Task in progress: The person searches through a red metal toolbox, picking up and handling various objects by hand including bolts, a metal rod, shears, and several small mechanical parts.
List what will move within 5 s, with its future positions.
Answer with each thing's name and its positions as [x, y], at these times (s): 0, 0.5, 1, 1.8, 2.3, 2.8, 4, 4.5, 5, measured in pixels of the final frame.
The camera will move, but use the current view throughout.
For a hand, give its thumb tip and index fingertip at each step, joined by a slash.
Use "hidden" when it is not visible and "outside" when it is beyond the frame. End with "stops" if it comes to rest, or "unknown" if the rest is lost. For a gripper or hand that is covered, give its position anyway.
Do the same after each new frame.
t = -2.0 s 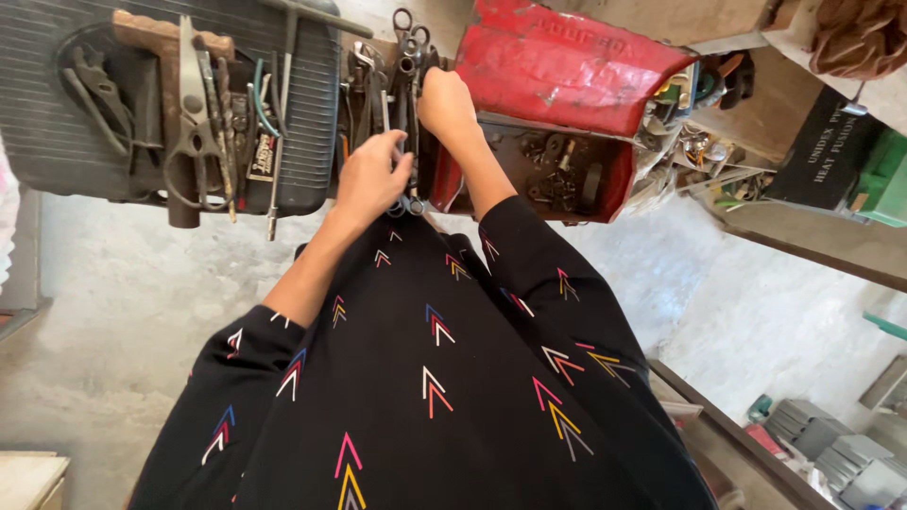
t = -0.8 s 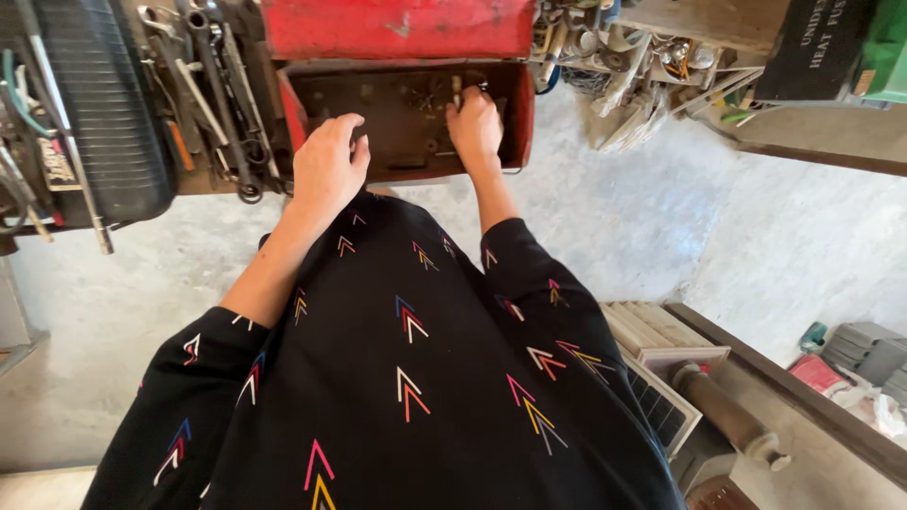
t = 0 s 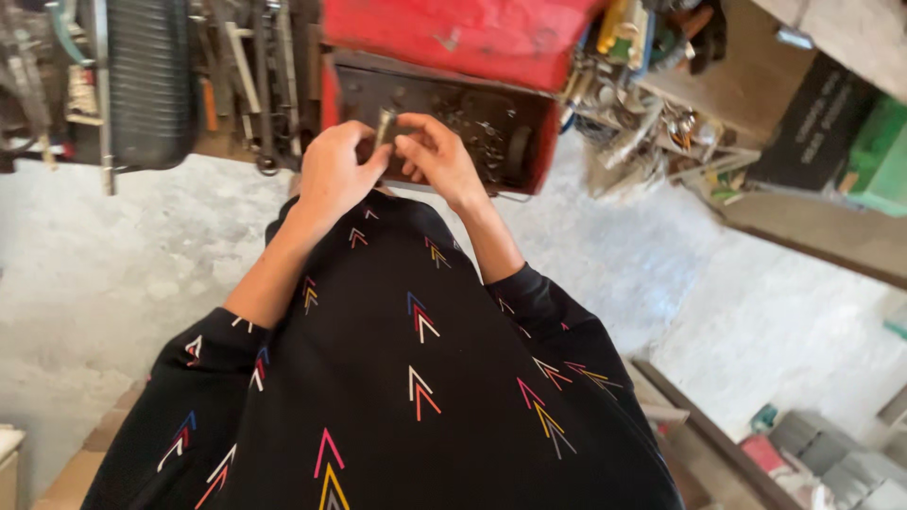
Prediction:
shiny metal socket: [384, 127] [310, 49] [333, 83] stops
large flat rusty washer: hidden hidden hidden [504, 147] [467, 139] [462, 147] hidden hidden [246, 93]
short dark metal tube: hidden hidden hidden [442, 146] [441, 148] [424, 131] [404, 140] [335, 130] hidden
left hand: [387, 151]/[372, 140] [337, 72]/[315, 72] [378, 115]/[368, 122] [450, 162]/[443, 148] [433, 148]/[444, 139] [411, 119]/[424, 109] [322, 118]/[315, 115] [338, 144]/[331, 128] [164, 85]/[125, 77]
right hand: [401, 140]/[397, 122] [460, 123]/[464, 109] [479, 113]/[501, 107] [521, 155]/[518, 147] [487, 141]/[484, 134] [476, 145]/[465, 122] [423, 132]/[425, 127] [359, 126]/[360, 122] [248, 102]/[232, 66]

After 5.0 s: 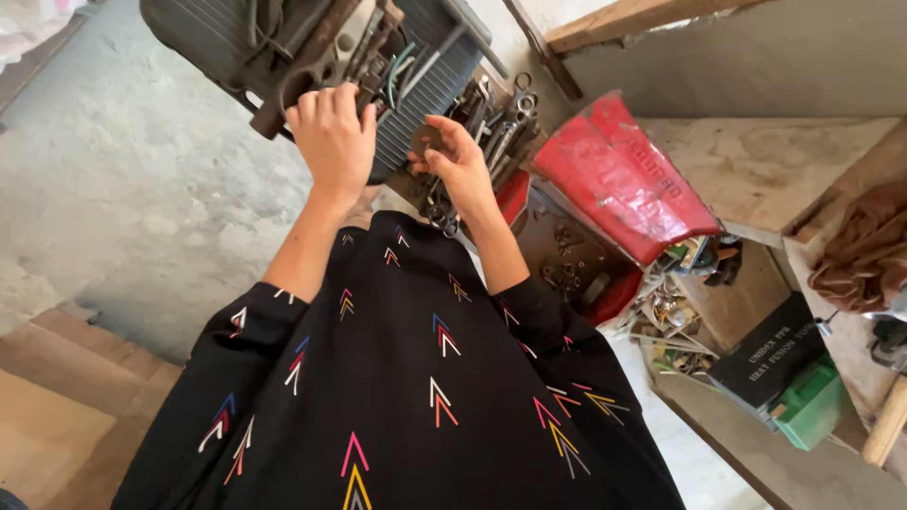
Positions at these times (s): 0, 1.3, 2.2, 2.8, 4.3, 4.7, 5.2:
large flat rusty washer: [427, 142] [463, 115] [559, 257] [531, 235] [369, 155] [371, 152] [375, 147]
handful of nuts and small metal parts: hidden hidden hidden [594, 245] [460, 170] [422, 149] [419, 152]
left hand: [373, 107]/[355, 91] [458, 170]/[450, 129] [545, 247]/[562, 255] [525, 248]/[536, 223] [383, 168]/[369, 137] [375, 165]/[366, 127] [411, 158]/[409, 126]
right hand: [426, 150]/[427, 117] [475, 121]/[472, 107] [586, 266]/[592, 258] [584, 240]/[603, 243] [476, 157]/[448, 158] [436, 136]/[408, 139] [440, 141]/[410, 140]

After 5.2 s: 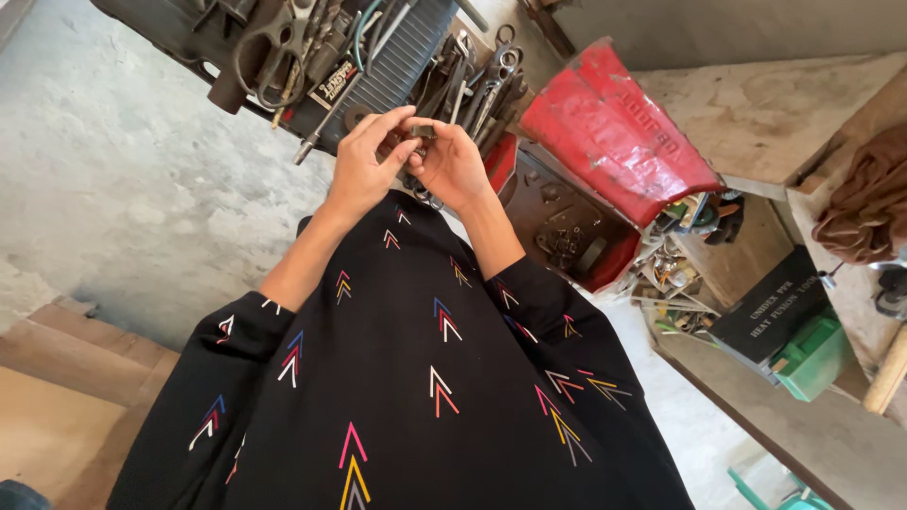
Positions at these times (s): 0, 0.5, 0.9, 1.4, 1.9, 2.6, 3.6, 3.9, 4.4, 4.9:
handful of nuts and small metal parts: [421, 137] [456, 153] [479, 171] [505, 198] [492, 204] [500, 216] [527, 227] [545, 238] [546, 236] [552, 251]
left hand: [414, 144]/[410, 110] [447, 149]/[449, 146] [468, 163]/[469, 164] [486, 160]/[508, 171] [509, 178]/[517, 194] [518, 190]/[527, 203] [543, 202]/[549, 218] [560, 204]/[575, 231] [562, 209]/[578, 225] [562, 203]/[591, 236]
right hand: [441, 124]/[410, 125] [480, 134]/[447, 140] [508, 163]/[476, 157] [522, 187]/[508, 182] [571, 215]/[574, 206] [554, 212]/[560, 209] [557, 238]/[560, 221] [609, 259]/[588, 234] [598, 261]/[599, 245] [526, 232]/[536, 217]

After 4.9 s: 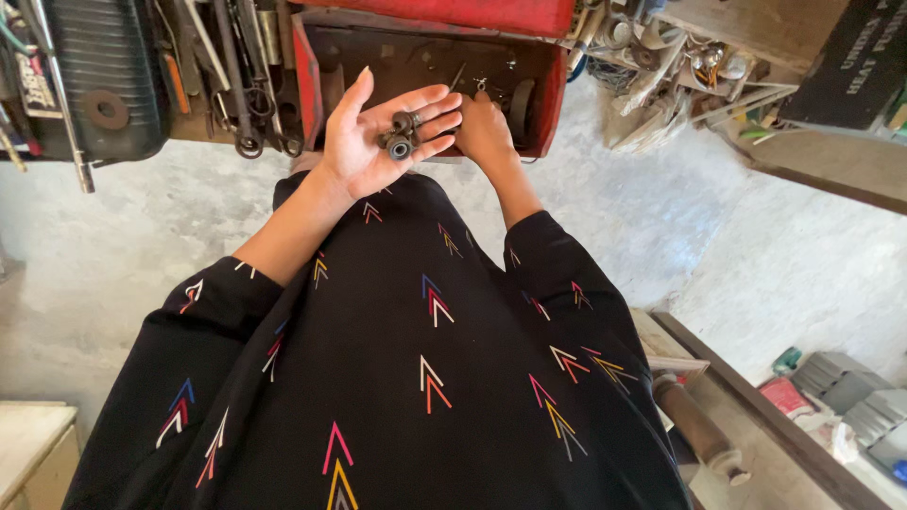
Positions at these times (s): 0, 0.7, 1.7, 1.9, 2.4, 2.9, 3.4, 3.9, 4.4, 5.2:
handful of nuts and small metal parts: [398, 136] [422, 130] [397, 138] [388, 139] [355, 133] [334, 126] [319, 117] [296, 107] [325, 99] [420, 116]
metal pin with dark round head: hidden [474, 122] [423, 115] [413, 113] [383, 107] [360, 98] [345, 86] [358, 54] hidden hidden
left hand: [361, 69]/[444, 90] [401, 72]/[462, 86] [404, 95]/[425, 87] [397, 98]/[408, 93] [360, 90]/[369, 92] [338, 82]/[350, 87] [318, 77]/[333, 69] [279, 57]/[307, 59] [318, 55]/[343, 56] [422, 80]/[442, 79]
right hand: [455, 127]/[457, 104] [491, 116]/[475, 109] [437, 139]/[429, 94] [437, 123]/[423, 96] [406, 100]/[385, 89] [381, 97]/[359, 84] [358, 108]/[350, 59] [347, 53]/[352, 29] [427, 82]/[424, 69] [473, 66]/[493, 61]

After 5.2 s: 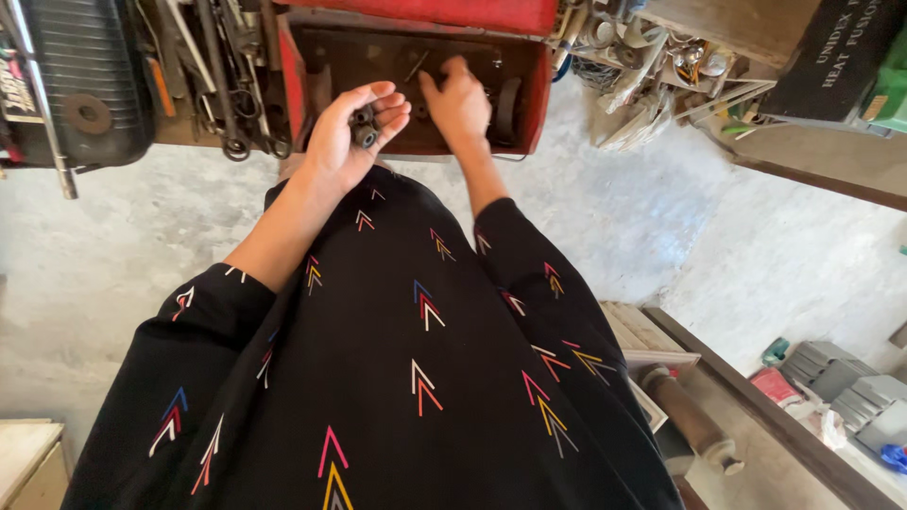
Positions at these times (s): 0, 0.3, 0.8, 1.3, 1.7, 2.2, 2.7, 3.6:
handful of nuts and small metal parts: [363, 127] [367, 125] [424, 131] [414, 128] [403, 122] [388, 114] [374, 106] [287, 106]
curved metal brake shoe: [507, 108] [507, 108] [538, 107] [546, 85] [415, 113] [354, 124] [390, 113] [282, 91]
small rusty washer: [421, 111] [421, 111] [421, 111] [421, 111] [421, 111] [421, 111] [383, 110] [287, 108]
left hand: [362, 91]/[385, 90] [362, 88]/[384, 85] [427, 78]/[433, 106] [422, 79]/[427, 105] [378, 80]/[409, 100] [354, 86]/[366, 98] [376, 66]/[402, 81] [240, 63]/[290, 63]
right hand: [426, 75]/[448, 70] [412, 74]/[425, 74] [518, 108]/[538, 95] [540, 98]/[558, 81] [435, 134]/[408, 76] [475, 99]/[487, 84] [445, 120]/[452, 100] [301, 127]/[290, 90]

